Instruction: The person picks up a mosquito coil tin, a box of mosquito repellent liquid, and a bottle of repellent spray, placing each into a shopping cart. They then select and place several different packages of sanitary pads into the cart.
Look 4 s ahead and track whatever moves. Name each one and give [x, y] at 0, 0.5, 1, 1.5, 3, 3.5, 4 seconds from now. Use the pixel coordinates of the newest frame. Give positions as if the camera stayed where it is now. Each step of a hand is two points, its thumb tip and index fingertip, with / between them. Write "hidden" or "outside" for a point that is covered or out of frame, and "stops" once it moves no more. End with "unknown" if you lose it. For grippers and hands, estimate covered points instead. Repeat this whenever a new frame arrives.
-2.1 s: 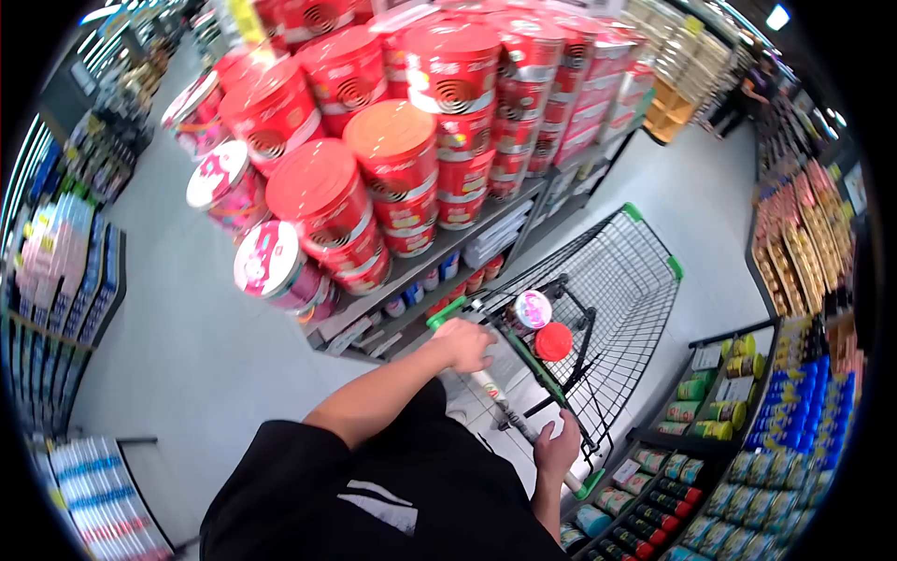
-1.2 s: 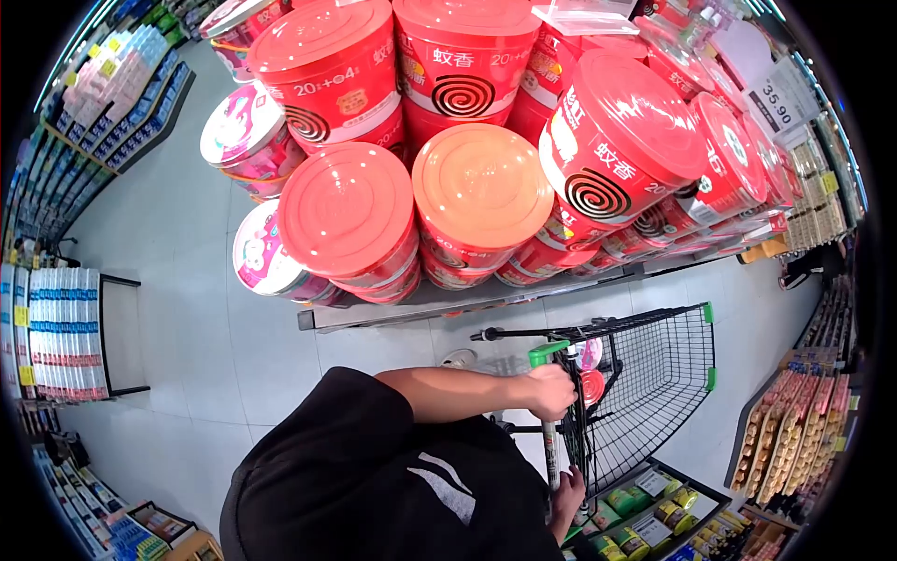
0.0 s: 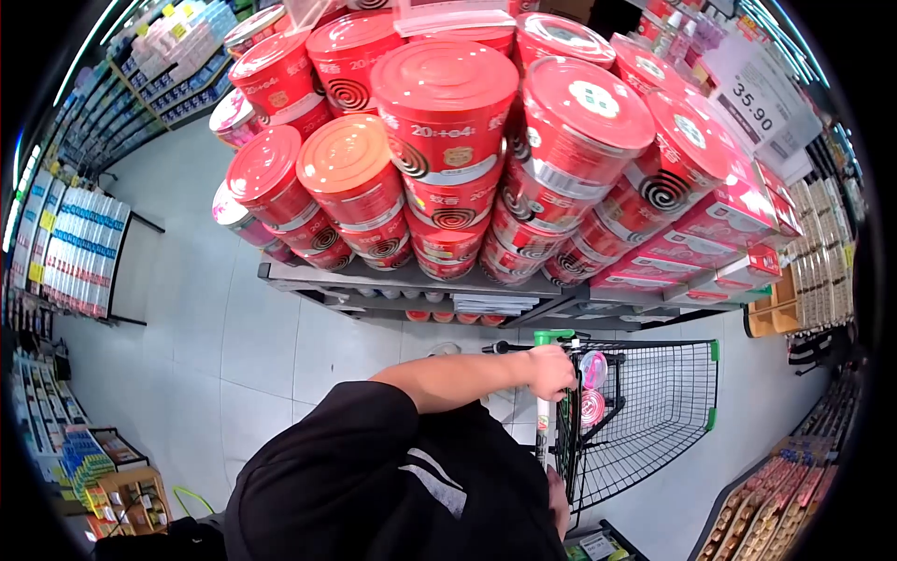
shopping cart with green trim: [628, 410] [634, 402] [628, 393] [631, 395] [677, 420] stops
red mosquito coil tin: [677, 151] [677, 151] [677, 151] [684, 164] [640, 422] [667, 456] [652, 452]
left hand: [558, 397]/[560, 386] [552, 399]/[558, 386] [536, 382]/[554, 379] [546, 367]/[565, 363] [627, 398]/[645, 368] [661, 400]/[653, 405] [650, 413]/[638, 434]
right hand: [538, 477]/[536, 465] [604, 434]/[608, 430] [663, 215]/[708, 151] [656, 223]/[685, 173] [641, 451]/[656, 441] [627, 477]/[688, 492] [603, 492]/[638, 480]

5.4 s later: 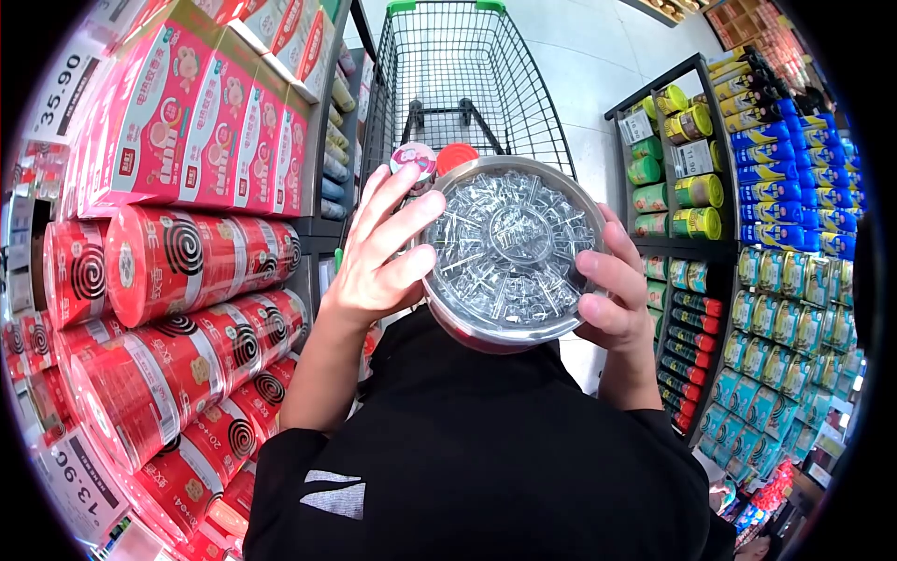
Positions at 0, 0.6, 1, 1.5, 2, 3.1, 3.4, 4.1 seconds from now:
shopping cart with green trim: [460, 112] [460, 112] [460, 112] [448, 116] [429, 116] [442, 120] [438, 121] [428, 168]
red mosquito coil tin: [510, 255] [495, 243] [509, 188] [490, 138] [499, 172] [497, 178] [498, 176] [502, 142]
left hand: [446, 252]/[434, 247] [470, 303]/[432, 187] [439, 247]/[419, 207] [433, 254]/[426, 232] [430, 254]/[423, 235] [422, 260]/[415, 241] [423, 258]/[413, 241] [422, 272]/[413, 262]
right hand: [554, 296]/[561, 304] [527, 292]/[517, 192] [517, 154]/[503, 156] [499, 118]/[508, 116] [495, 161]/[505, 148] [494, 191]/[483, 149] [500, 178]/[483, 148] [503, 246]/[482, 214]

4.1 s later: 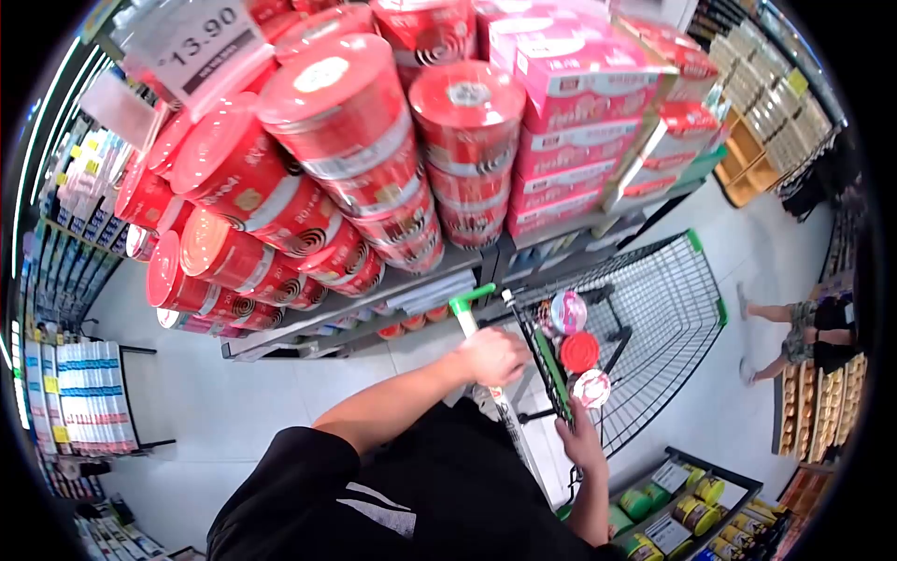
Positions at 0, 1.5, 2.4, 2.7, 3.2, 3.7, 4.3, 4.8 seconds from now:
shopping cart with green trim: [614, 344] [645, 358] [721, 326] [719, 291] [702, 269] [707, 265] [726, 247] [726, 247]
pink mosquito repellent liquid box: [586, 77] [586, 77] [586, 77] [586, 77] [586, 77] [586, 77] [584, 86] [651, 116]
left hand: [517, 369]/[521, 358] [546, 379]/[541, 369] [633, 338]/[631, 333] [644, 316]/[642, 311] [654, 311]/[649, 307] [641, 322]/[639, 309] [621, 273]/[622, 251] [632, 214]/[571, 155]
right hand: [556, 424]/[572, 395] [568, 453]/[582, 442] [652, 407]/[659, 398] [664, 387]/[671, 378] [674, 376]/[683, 361] [688, 157]/[691, 115] [615, 104]/[599, 46] [695, 113]/[680, 71]

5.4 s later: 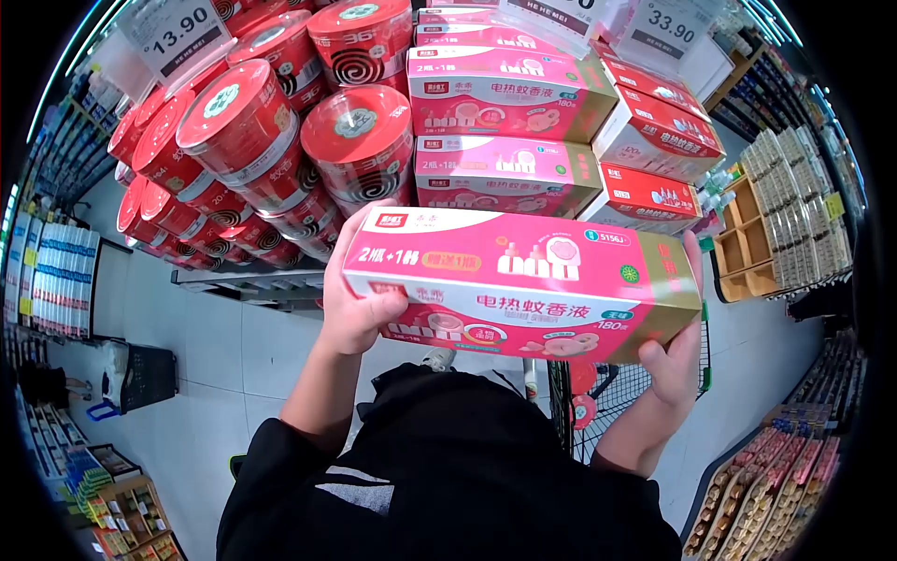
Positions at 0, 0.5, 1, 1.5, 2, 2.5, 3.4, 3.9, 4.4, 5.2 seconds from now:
shopping cart with green trim: [617, 390] [617, 390] [617, 390] [617, 390] [617, 390] [617, 390] [617, 390] [617, 390] [660, 354] [639, 322]
pink mosquito repellent liquid box: [516, 283] [552, 282] [534, 249] [518, 246] [533, 251] [540, 250] [613, 328] [687, 364] [607, 370] [598, 332]
left hand: [400, 298]/[384, 203] [435, 225]/[459, 218] [436, 194]/[458, 191] [408, 283]/[429, 195] [387, 221]/[432, 214] [441, 271]/[424, 182] [516, 325]/[527, 317] [563, 358]/[594, 338] [537, 375]/[529, 366] [532, 363]/[520, 354]
right hand: [644, 346]/[690, 234] [687, 310]/[667, 259] [670, 283]/[658, 251] [615, 320]/[644, 236] [631, 342]/[644, 333] [640, 380]/[685, 263] [647, 368]/[628, 311] [690, 382]/[718, 352] [598, 377]/[615, 362] [588, 347]/[607, 335]

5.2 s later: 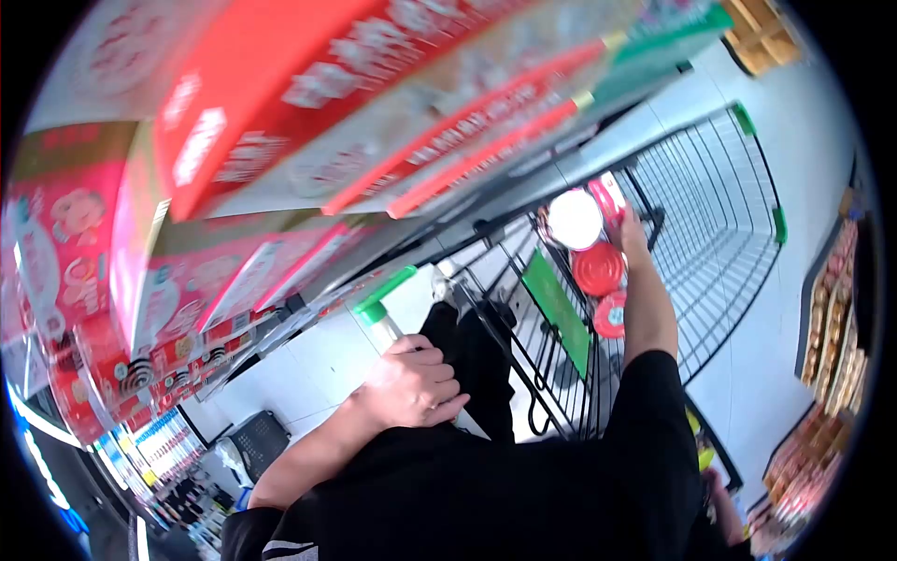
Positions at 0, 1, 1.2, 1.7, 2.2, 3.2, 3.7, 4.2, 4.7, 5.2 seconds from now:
shopping cart with green trim: [638, 259] [645, 349] [660, 340] [718, 302] [793, 336] stops
pink mosquito repellent liquid box: [610, 203] [677, 193] stops
red mosquito repellent liquid box: [98, 63] [98, 63] [98, 63] [98, 63] [98, 63] outside hidden [309, 222] [779, 402] [815, 293]
left hand: [462, 392]/[434, 393] [477, 402]/[473, 380] [489, 399]/[488, 374] [521, 430]/[539, 407] outside unknown
right hand: [607, 222]/[627, 195] [550, 344]/[585, 276] [523, 373]/[551, 299] [561, 371]/[580, 308] [612, 366]/[615, 298] unknown

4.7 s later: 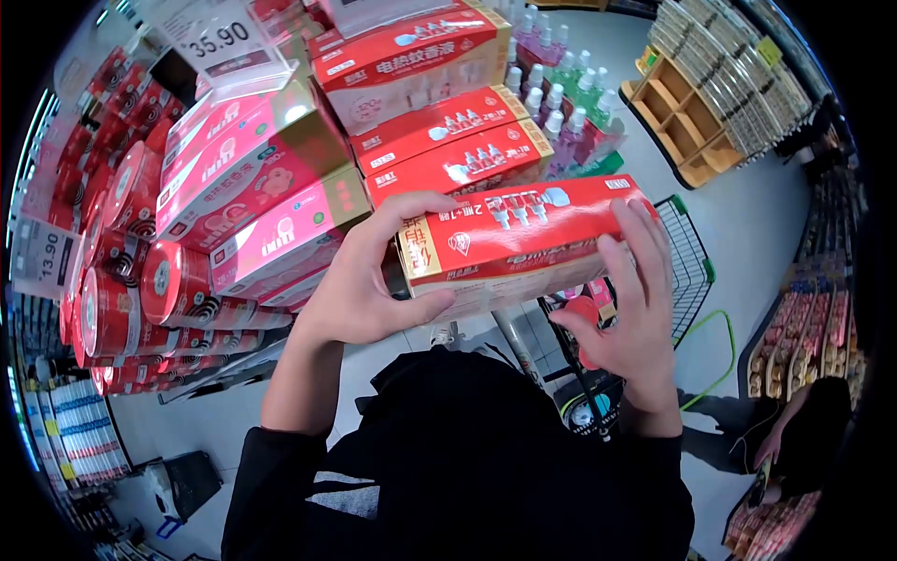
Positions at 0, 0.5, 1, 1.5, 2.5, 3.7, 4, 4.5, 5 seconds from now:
shopping cart with green trim: [624, 302] [624, 302] [613, 290] [610, 268] [630, 273] [673, 224] [672, 197] [656, 141] [620, 101]
red mosquito repellent liquid box: [521, 241] [608, 272] [628, 276] [607, 267] [668, 192] stops
left hand: [451, 302]/[448, 207] [537, 289]/[557, 232] [510, 339]/[528, 319] [519, 346]/[529, 334] [537, 347]/[542, 324] [637, 310]/[658, 288] [657, 284]/[669, 265] [665, 237]/[663, 231] [654, 190]/[653, 187]
right hand: [559, 308]/[593, 240] [635, 315]/[653, 263] [632, 289]/[647, 277] [605, 285]/[617, 269] [602, 376]/[616, 364] [706, 328]/[708, 320] [716, 294]/[718, 284] [718, 236]/[717, 225] [699, 184]/[696, 186]

